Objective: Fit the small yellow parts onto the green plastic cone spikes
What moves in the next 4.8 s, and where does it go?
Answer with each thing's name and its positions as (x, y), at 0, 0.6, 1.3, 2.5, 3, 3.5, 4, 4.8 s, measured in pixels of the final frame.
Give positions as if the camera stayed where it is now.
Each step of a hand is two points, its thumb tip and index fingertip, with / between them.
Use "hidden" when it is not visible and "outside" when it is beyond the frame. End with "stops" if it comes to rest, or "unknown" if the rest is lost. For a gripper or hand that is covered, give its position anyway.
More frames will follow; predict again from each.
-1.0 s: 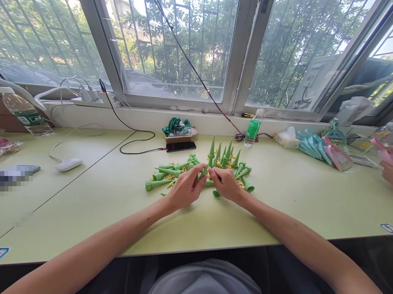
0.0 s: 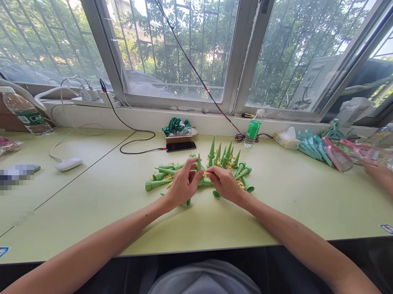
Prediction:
right hand: (208, 173)/(207, 178) (209, 172)/(213, 182) (206, 176)/(207, 178) (206, 175)/(204, 173) (207, 175)/(210, 183) stops

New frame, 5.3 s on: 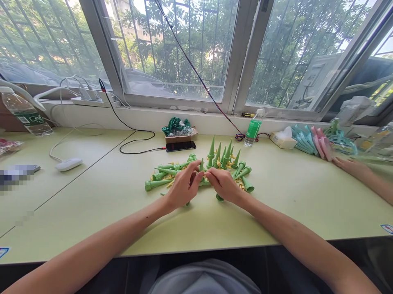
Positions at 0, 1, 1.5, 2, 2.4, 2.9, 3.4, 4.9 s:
left hand: (202, 174)/(203, 166) (199, 166)/(198, 163) (203, 178)/(206, 171) (203, 174)/(203, 167) (201, 168)/(200, 164) (201, 172)/(201, 165) stops
right hand: (207, 174)/(210, 182) (206, 179)/(204, 176) (209, 175)/(214, 183) (208, 174)/(208, 177) (206, 177)/(203, 173) (206, 177)/(205, 180) (207, 175)/(213, 185) (207, 175)/(213, 184)

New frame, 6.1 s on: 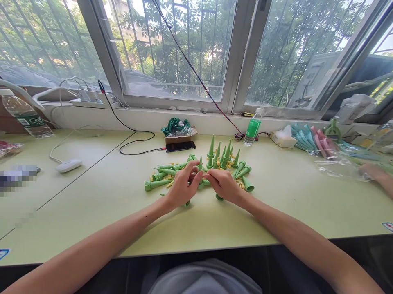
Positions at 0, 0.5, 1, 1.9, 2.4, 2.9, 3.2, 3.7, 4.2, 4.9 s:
green plastic cone spike: (201, 167) (203, 170) (203, 170) (204, 174) (198, 165) (200, 168) (201, 174) stops
left hand: (202, 174)/(201, 167) (203, 178)/(204, 169) (203, 178)/(205, 169) (204, 180)/(208, 173) (201, 172)/(201, 164) (200, 176)/(202, 167) (201, 179)/(206, 170) stops
right hand: (206, 176)/(212, 184) (207, 175)/(214, 184) (207, 175)/(209, 183) (208, 173)/(210, 181) (206, 177)/(204, 172) (205, 177)/(204, 174) (207, 177)/(206, 181) (207, 176)/(209, 183) stops

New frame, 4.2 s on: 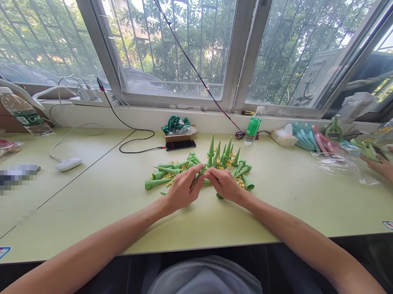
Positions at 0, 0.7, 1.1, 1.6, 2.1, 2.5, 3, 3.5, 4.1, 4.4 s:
green plastic cone spike: (202, 171) (202, 171) (202, 172) (196, 163) (195, 163) (198, 163) (204, 171) (199, 163) stops
left hand: (203, 177)/(205, 169) (202, 177)/(205, 167) (203, 177)/(205, 168) (201, 167)/(199, 161) (200, 163)/(197, 161) (202, 169)/(200, 164) (204, 178)/(206, 169) (202, 169)/(201, 162) stops
right hand: (207, 175)/(208, 182) (207, 175)/(210, 183) (206, 175)/(211, 183) (204, 177)/(204, 175) (205, 176)/(204, 172) (207, 174)/(208, 179) (209, 173)/(214, 181) (206, 174)/(205, 171) (206, 175)/(206, 178) (206, 176)/(211, 183)

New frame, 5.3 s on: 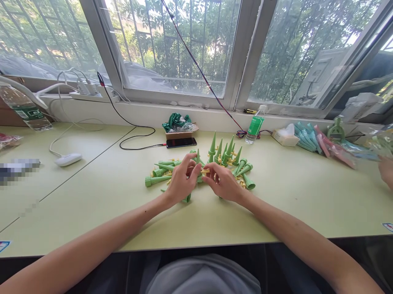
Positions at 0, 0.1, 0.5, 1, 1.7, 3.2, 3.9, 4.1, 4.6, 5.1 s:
green plastic cone spike: (198, 161) (197, 161) (197, 161) (203, 165) (203, 166) (207, 175) (198, 161) stops
left hand: (202, 166)/(200, 160) (201, 164)/(199, 159) (201, 164)/(199, 160) (204, 173)/(205, 164) (204, 174)/(204, 166) (206, 179)/(213, 171) (202, 164)/(199, 161) (202, 165)/(199, 161) stops
right hand: (203, 178)/(203, 172) (203, 179)/(203, 172) (203, 178)/(204, 175) (208, 173)/(214, 181) (207, 173)/(214, 181) (210, 172)/(212, 178) (207, 173)/(203, 170) (207, 173)/(203, 171) (207, 174)/(205, 175) (207, 174)/(206, 177)

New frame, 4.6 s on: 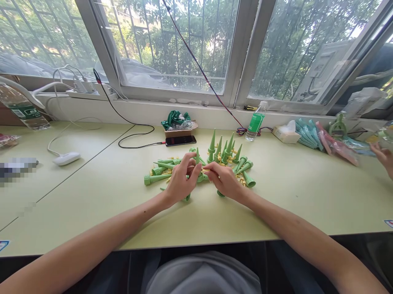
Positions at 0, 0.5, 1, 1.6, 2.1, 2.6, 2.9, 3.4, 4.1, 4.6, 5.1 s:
green plastic cone spike: (198, 159) (198, 160) (198, 159) (201, 163) (202, 169) (203, 169) (203, 170) (203, 170) (203, 170) (201, 163) (197, 158)
left hand: (202, 165)/(200, 160) (201, 167)/(200, 160) (202, 167)/(200, 160) (202, 171)/(203, 163) (202, 174)/(206, 165) (203, 174)/(208, 166) (203, 175)/(208, 166) (203, 175)/(209, 166) (203, 176)/(207, 167) (203, 171)/(203, 163) (202, 164)/(199, 160)
right hand: (207, 172)/(204, 173) (206, 172)/(205, 176) (206, 172)/(206, 176) (207, 172)/(209, 178) (208, 172)/(215, 179) (207, 172)/(215, 179) (208, 172)/(214, 180) (208, 172)/(214, 180) (208, 172)/(215, 181) (208, 171)/(215, 181) (204, 176)/(208, 179)

